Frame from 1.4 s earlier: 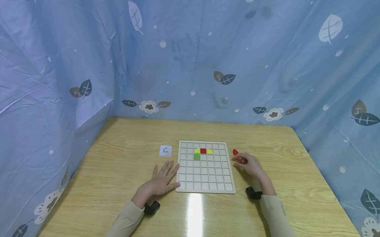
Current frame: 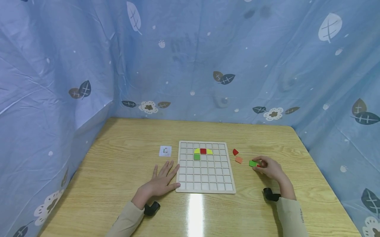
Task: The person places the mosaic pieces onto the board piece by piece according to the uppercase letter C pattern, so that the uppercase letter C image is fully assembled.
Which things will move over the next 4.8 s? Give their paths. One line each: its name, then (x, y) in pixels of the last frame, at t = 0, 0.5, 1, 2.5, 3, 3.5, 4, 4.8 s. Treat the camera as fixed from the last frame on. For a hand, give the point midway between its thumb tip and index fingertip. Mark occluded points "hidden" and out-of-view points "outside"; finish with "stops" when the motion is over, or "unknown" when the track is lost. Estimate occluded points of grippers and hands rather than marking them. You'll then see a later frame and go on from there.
green square mosaic piece: (253, 164) (252, 163) (248, 162) (222, 159) (212, 158) (204, 160) (200, 161) (197, 163)
right hand: (255, 165) (255, 164) (252, 163) (225, 160) (215, 160) (206, 161) (201, 163) (199, 165)

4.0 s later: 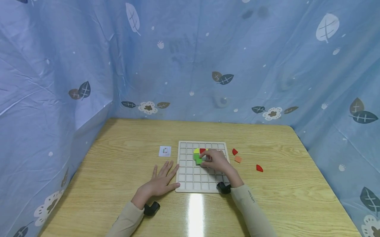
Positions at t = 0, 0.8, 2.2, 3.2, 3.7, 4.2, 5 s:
right hand: (201, 163) (198, 165) (201, 163) (225, 154) (234, 152) (236, 153) (236, 154)

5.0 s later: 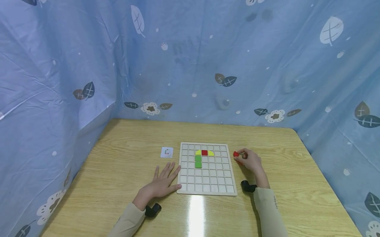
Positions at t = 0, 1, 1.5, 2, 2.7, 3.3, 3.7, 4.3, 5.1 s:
red quarter-circle mosaic piece: (236, 154) (231, 152) (223, 154) (213, 158) (205, 163) (201, 168) (200, 170) stops
right hand: (238, 156) (233, 155) (225, 156) (215, 160) (207, 166) (203, 170) (201, 173) stops

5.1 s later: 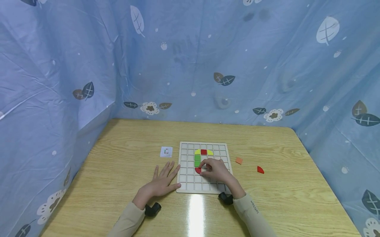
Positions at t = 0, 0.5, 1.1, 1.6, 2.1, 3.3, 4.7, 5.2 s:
orange square mosaic piece: (239, 161) (239, 161) (239, 161) (239, 161) (239, 161) (238, 159) (225, 160) (217, 164)
right hand: (201, 173) (206, 171) (217, 166) (227, 162) (237, 160) (241, 161) (227, 162) (220, 166)

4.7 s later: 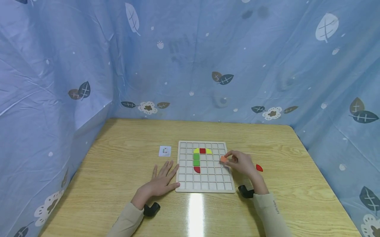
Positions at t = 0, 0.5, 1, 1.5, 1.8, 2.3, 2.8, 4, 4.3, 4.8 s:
orange square mosaic piece: (224, 159) (216, 163) (210, 167) (206, 169) stops
right hand: (226, 161) (219, 165) (212, 169) (208, 171) (206, 172) (207, 172) (212, 171) (230, 170) (236, 170) (246, 170)

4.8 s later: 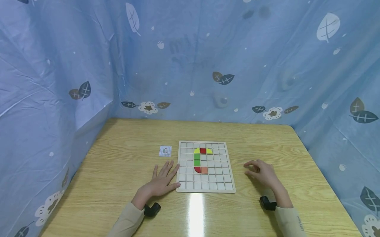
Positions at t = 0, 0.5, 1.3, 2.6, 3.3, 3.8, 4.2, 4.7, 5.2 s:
red quarter-circle mosaic piece: (260, 168) (260, 168) (260, 169) (253, 169) (239, 167) (228, 164) (221, 165) (216, 167) (213, 169)
right hand: (247, 170) (254, 170) (262, 170) (255, 171) (240, 169) (229, 167) (221, 168) (216, 170) (213, 171)

